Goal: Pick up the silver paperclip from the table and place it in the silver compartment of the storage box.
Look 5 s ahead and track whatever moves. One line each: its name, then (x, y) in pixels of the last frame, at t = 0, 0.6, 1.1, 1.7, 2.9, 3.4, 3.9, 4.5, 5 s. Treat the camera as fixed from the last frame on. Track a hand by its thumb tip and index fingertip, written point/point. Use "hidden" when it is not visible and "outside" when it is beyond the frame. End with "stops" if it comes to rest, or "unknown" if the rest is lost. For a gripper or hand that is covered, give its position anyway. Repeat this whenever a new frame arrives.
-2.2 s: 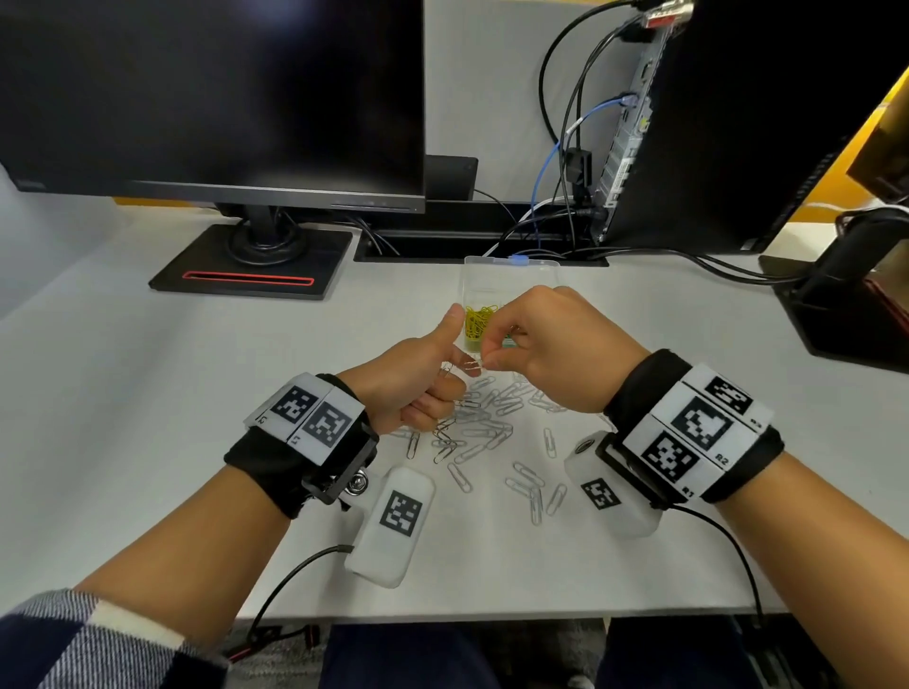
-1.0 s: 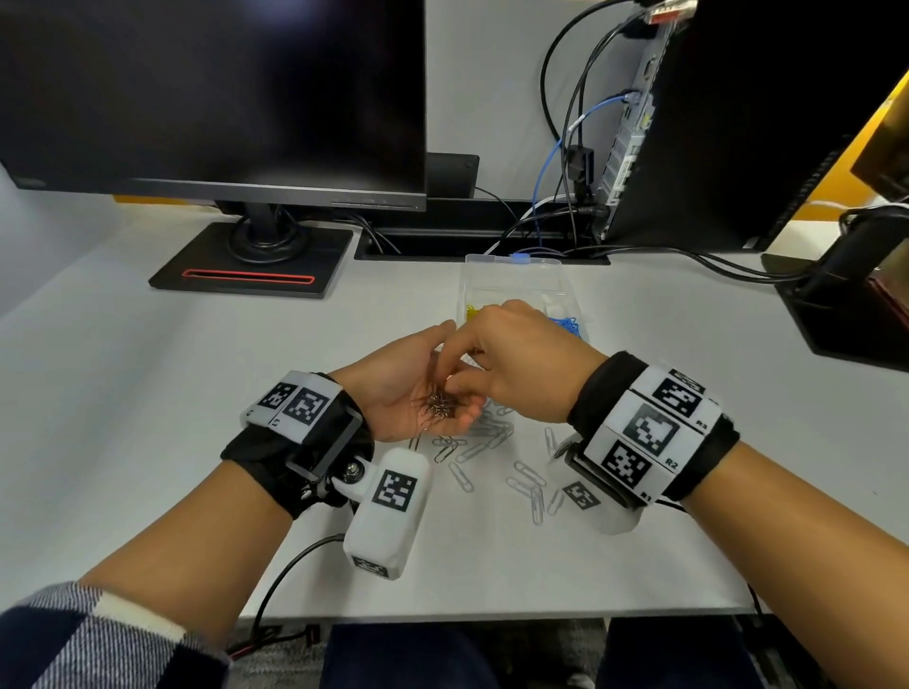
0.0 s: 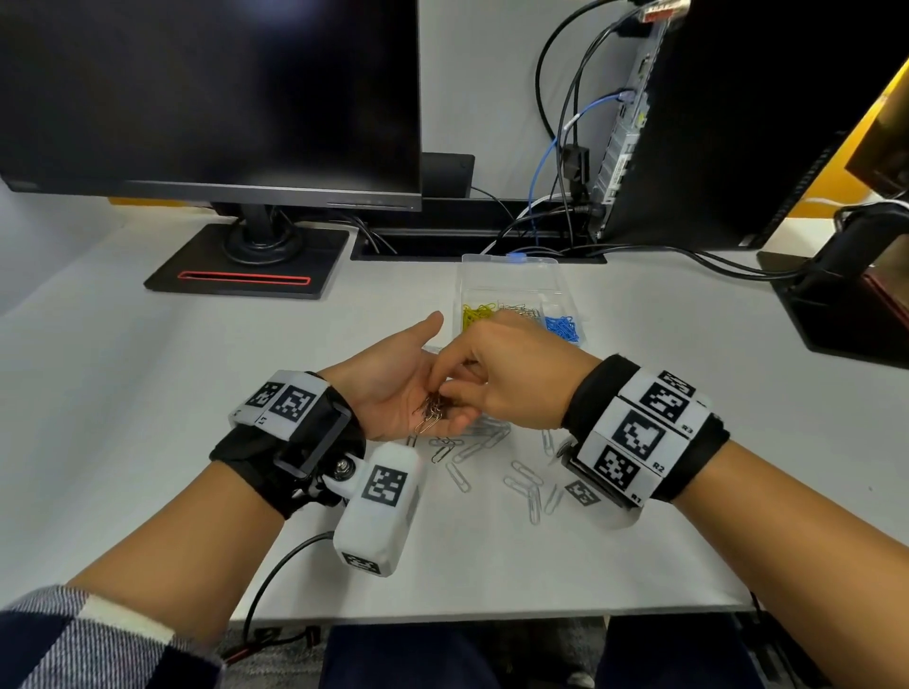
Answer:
bunch of silver paperclips: (435, 406) hidden hidden (380, 348) hidden hidden hidden hidden hidden
silver paperclip: (442, 452) (442, 452) (439, 454) (535, 343) hidden hidden hidden hidden hidden
left hand: (448, 313)/(487, 388) (416, 411)/(387, 411) (409, 434)/(399, 409) (397, 336)/(392, 336) (437, 419)/(433, 415) (423, 359)/(411, 373) (430, 314)/(422, 332) (452, 406)/(433, 410) (443, 418)/(445, 413)
right hand: (437, 383)/(423, 392) (469, 385)/(468, 411) (439, 451)/(431, 446) (524, 335)/(535, 341) (467, 399)/(468, 399) (491, 354)/(512, 356) (511, 335)/(526, 340) (479, 361)/(469, 399) (486, 395)/(472, 415)

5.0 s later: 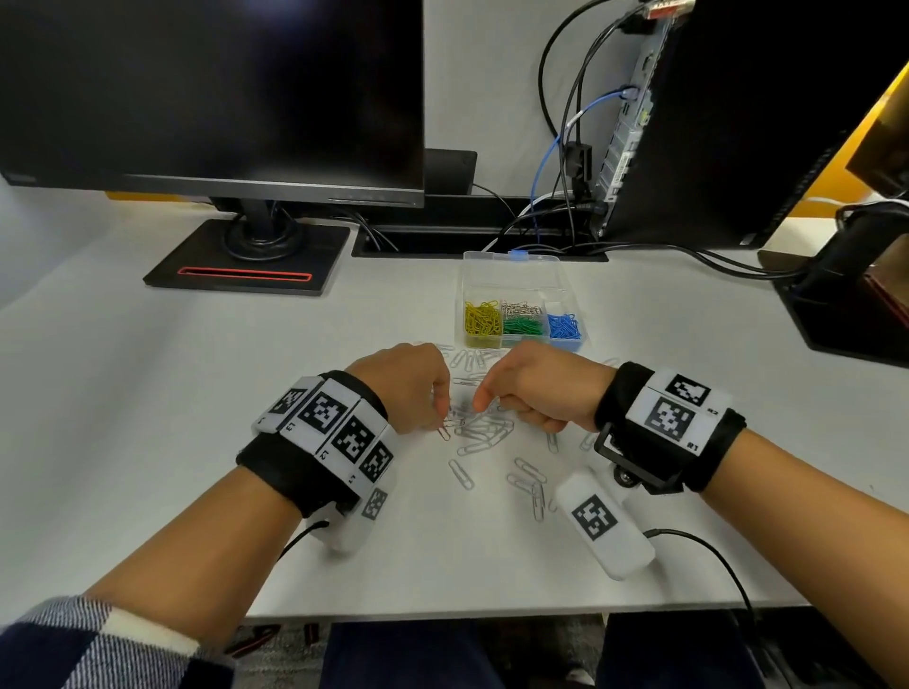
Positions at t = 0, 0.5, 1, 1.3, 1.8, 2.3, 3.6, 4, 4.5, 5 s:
bunch of silver paperclips: hidden hidden hidden hidden hidden (473, 365) (501, 384) (502, 401) (482, 388) (449, 353)
left hand: (446, 415)/(448, 410) (431, 419)/(414, 418) (381, 295)/(365, 290) (371, 277)/(355, 273) (438, 297)/(404, 302) (483, 340)/(497, 324) (516, 359)/(532, 344) (522, 357)/(533, 353) (495, 355)/(504, 350) (469, 331)/(469, 351)
right hand: (490, 392)/(476, 413) (461, 413)/(460, 414) (444, 413)/(454, 400) (446, 412)/(461, 404) (614, 357)/(622, 362) (580, 385)/(603, 391) (519, 407)/(563, 434) (512, 393)/(547, 429) (580, 382)/(569, 376) (597, 379)/(560, 377)

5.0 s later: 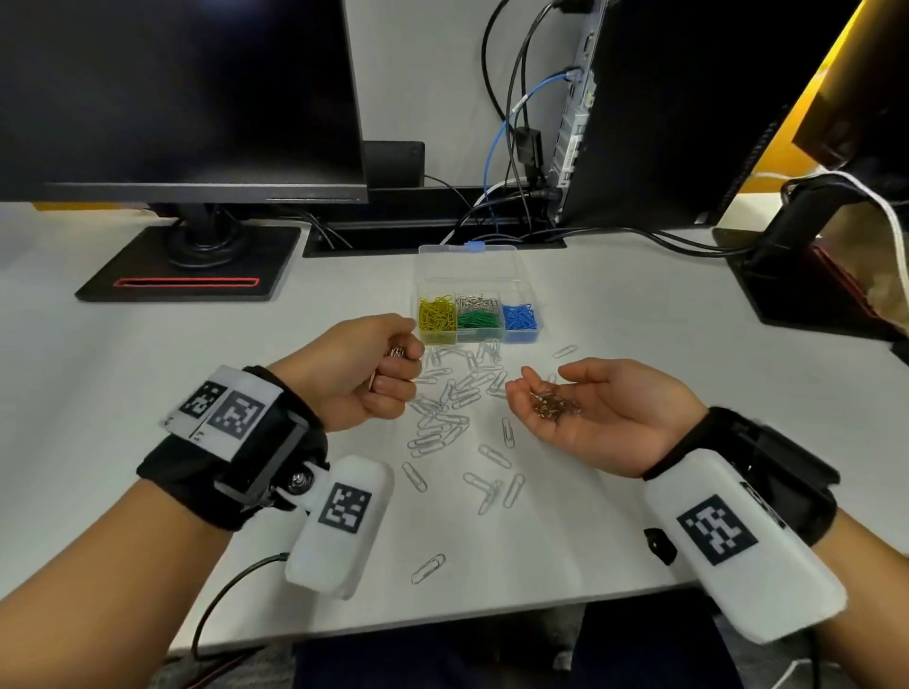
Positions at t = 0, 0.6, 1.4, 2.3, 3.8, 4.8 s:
bunch of silver paperclips: (393, 354) hidden hidden (393, 349) hidden (384, 336)
bunch of silver paperclips: (552, 406) hidden hidden (590, 359) hidden hidden
left hand: (415, 329)/(412, 350) (423, 336)/(438, 357) (438, 497)/(420, 502) (403, 338)/(408, 324) (408, 310)/(406, 312) (410, 312)/(407, 315)
right hand: (547, 369)/(511, 370) (551, 383)/(559, 378) (601, 341)/(631, 343) (591, 326)/(556, 336) (460, 261)/(441, 277) (461, 278)/(447, 271)

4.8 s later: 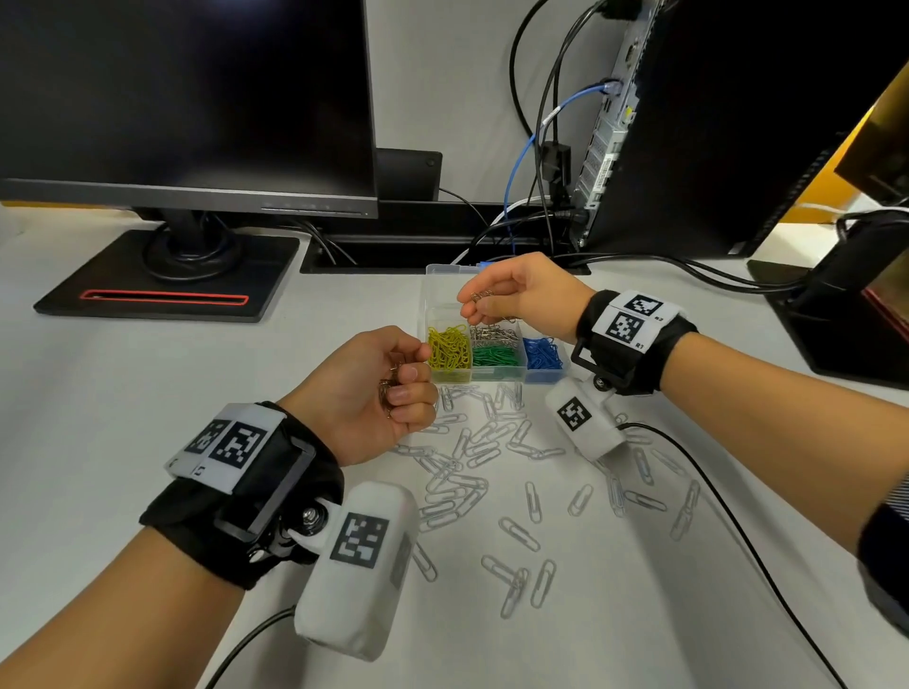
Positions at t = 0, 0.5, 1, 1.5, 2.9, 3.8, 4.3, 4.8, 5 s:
bunch of silver paperclips: hidden (494, 305) (494, 336) (494, 336) (494, 336) hidden hidden hidden hidden
right hand: (479, 308)/(463, 299) (488, 320)/(473, 301) (490, 317)/(472, 298) (502, 302)/(480, 291) (545, 329)/(545, 334) (535, 330)/(526, 328) (544, 324)/(540, 335) (529, 336)/(536, 341) (531, 333)/(533, 341)

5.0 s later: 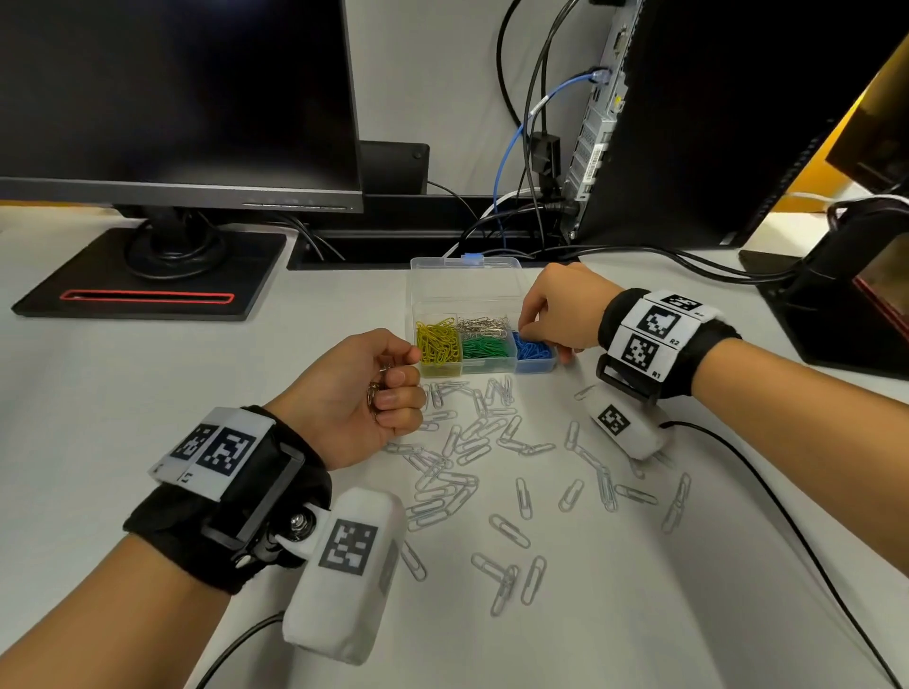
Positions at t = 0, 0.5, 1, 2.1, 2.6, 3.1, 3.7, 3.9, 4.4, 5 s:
bunch of silver paperclips: (375, 389) (374, 389) (376, 387) (377, 389) (377, 390) (378, 390) (382, 387) (383, 389) (386, 385) (398, 373)
right hand: (521, 327)/(523, 335) (531, 328)/(511, 327) (536, 320)/(529, 329) (518, 340)/(533, 344) (526, 345)/(532, 342) (532, 342)/(538, 345) (536, 342)/(540, 342) (532, 340)/(537, 341) (529, 346)/(537, 348) (529, 347)/(538, 350)

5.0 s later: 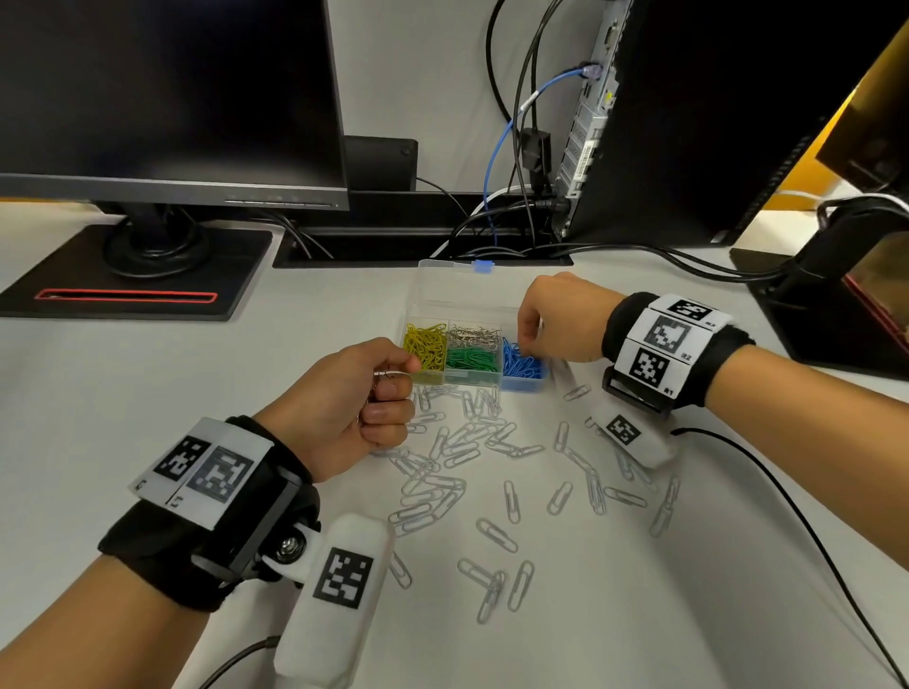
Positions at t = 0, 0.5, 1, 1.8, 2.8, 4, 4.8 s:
right hand: (519, 347)/(528, 350) (516, 350)/(525, 352) (520, 350)/(527, 347) (513, 352)/(517, 350) (521, 356)/(523, 348) (510, 307)/(513, 311) (486, 330)/(495, 319)

